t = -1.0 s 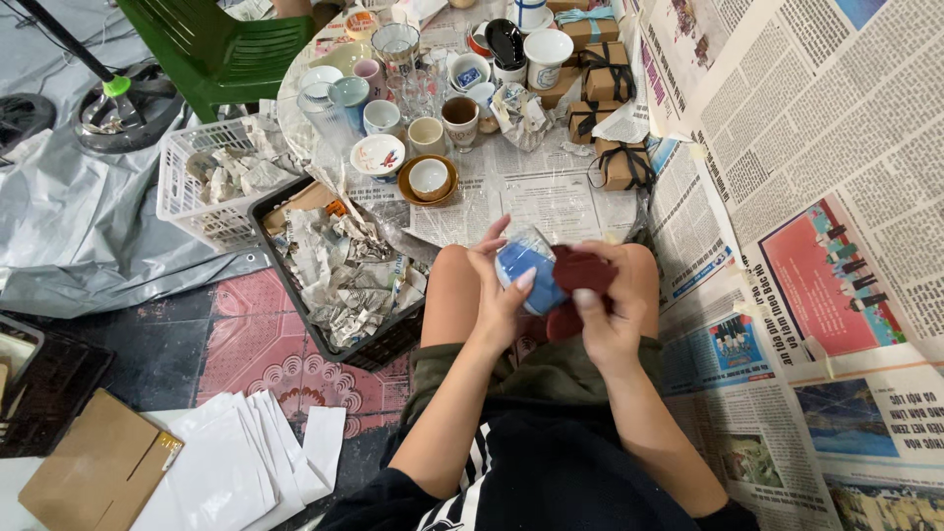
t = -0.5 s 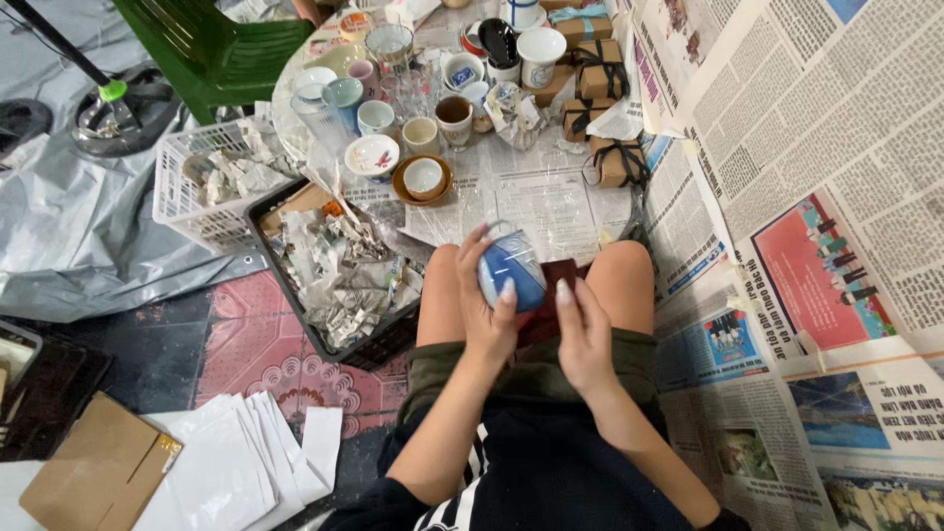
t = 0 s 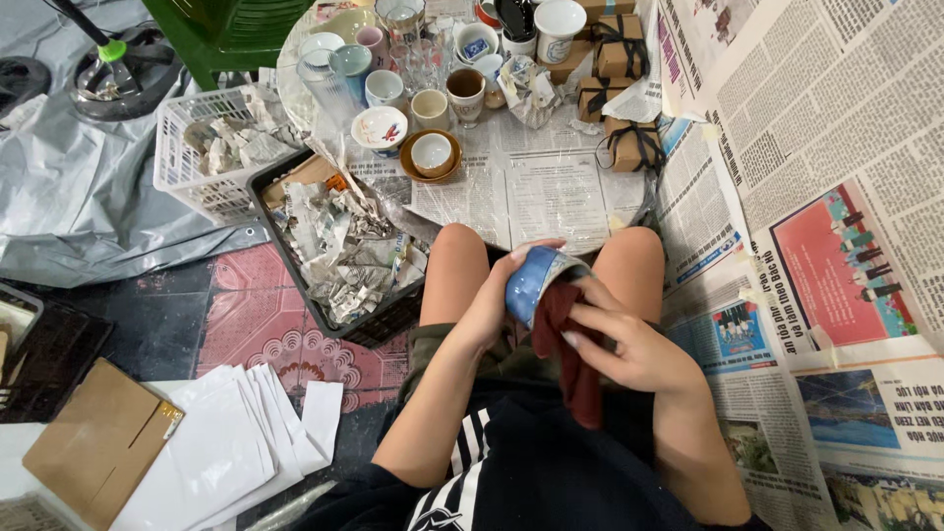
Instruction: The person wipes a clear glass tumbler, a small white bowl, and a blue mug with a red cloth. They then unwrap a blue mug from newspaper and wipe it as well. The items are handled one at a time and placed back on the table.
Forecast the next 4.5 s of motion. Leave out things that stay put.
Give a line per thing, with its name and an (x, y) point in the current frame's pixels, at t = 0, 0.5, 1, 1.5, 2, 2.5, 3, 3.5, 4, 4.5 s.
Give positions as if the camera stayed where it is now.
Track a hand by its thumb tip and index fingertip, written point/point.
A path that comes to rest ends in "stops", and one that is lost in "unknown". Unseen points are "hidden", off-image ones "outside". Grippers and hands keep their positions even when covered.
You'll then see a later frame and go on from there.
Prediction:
blue ceramic mug: (540, 283) (549, 264) (541, 254) (557, 267) (506, 250) (514, 261) (527, 255) (556, 248) (549, 235) (558, 241)
dark red cloth: (568, 351) (551, 324) (535, 333) (562, 348) (651, 272) (561, 267) (562, 262) (589, 229) (593, 232) (602, 247)
left hand: (519, 252)/(557, 244) (543, 266)/(536, 223) (523, 247)/(533, 211) (536, 263)/(543, 221) (457, 234)/(494, 212) (488, 236)/(529, 222) (500, 239)/(532, 214) (545, 252)/(538, 207) (569, 235)/(540, 200) (567, 257)/(526, 219)
right hand: (573, 336)/(554, 308) (558, 289)/(556, 270) (544, 293)/(537, 269) (579, 274)/(559, 261) (640, 283)/(660, 229) (562, 298)/(596, 224) (562, 252)/(584, 226) (568, 245)/(591, 200) (587, 257)/(595, 218) (575, 254)/(591, 228)

